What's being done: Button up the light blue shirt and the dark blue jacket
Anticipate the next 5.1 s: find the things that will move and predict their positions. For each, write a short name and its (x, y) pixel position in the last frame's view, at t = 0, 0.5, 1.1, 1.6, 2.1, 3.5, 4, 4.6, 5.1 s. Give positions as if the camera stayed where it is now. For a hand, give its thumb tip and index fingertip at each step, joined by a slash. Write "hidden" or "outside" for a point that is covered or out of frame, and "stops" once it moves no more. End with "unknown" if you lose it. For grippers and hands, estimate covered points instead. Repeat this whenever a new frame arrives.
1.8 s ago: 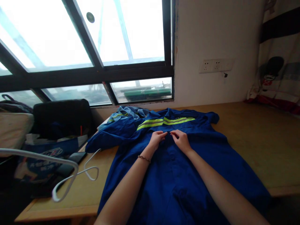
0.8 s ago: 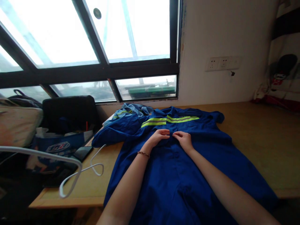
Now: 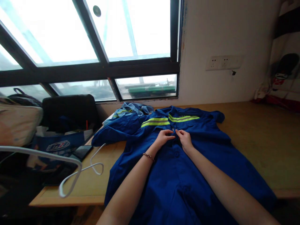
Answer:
left hand: (176, 137)/(175, 134) (176, 136)/(175, 134) (174, 135)/(174, 132) (175, 136)/(174, 135) (172, 133)/(170, 136) (174, 136)/(167, 127) (172, 130)/(174, 128) (173, 135)/(172, 137) (175, 137)/(174, 139)
right hand: (176, 130)/(176, 134) (176, 131)/(177, 135) (175, 131)/(178, 138) (176, 132)/(178, 138) (175, 131)/(176, 138) (184, 126)/(182, 124) (180, 138)/(178, 134) (177, 137)/(176, 138) (175, 139)/(174, 137)

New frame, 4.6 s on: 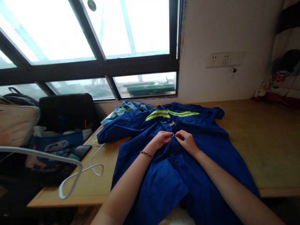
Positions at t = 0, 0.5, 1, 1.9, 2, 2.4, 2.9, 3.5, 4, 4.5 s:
left hand: (172, 134)/(171, 137) (174, 137)/(173, 138) (174, 136)/(173, 138) (179, 140)/(175, 138) (180, 142)/(175, 139) (179, 140)/(174, 141) (177, 139)/(172, 141) (175, 135)/(172, 140) stops

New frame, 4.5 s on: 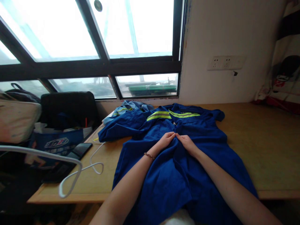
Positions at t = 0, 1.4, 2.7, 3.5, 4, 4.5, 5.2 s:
dark blue jacket with yellow stripes: (177, 148) (177, 146) (181, 142) (181, 144) (182, 144) stops
left hand: (176, 134)/(174, 139) (173, 131)/(172, 134) (180, 138)/(181, 137) (181, 138)/(181, 138) (182, 137)/(182, 139) (183, 139)/(180, 140) (187, 142)/(181, 141)
right hand: (178, 135)/(177, 143) (184, 130)/(182, 133) (184, 136)/(183, 135) (183, 136)/(183, 136) (184, 137)/(183, 138) unknown

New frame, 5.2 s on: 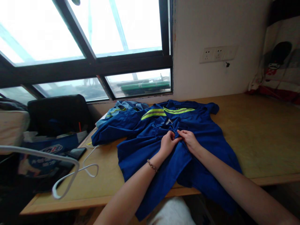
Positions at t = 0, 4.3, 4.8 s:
left hand: (181, 138)/(175, 138) (179, 144)/(176, 138) (175, 136)/(175, 136)

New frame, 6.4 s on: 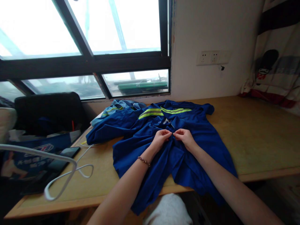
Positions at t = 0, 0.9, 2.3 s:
dark blue jacket with yellow stripes: (172, 141) (172, 140) (164, 130)
left hand: (173, 133)/(172, 135) (176, 137)/(172, 138) (158, 101)/(156, 98)
right hand: (173, 134)/(175, 134) (174, 134)/(174, 134) (177, 111)/(166, 106)

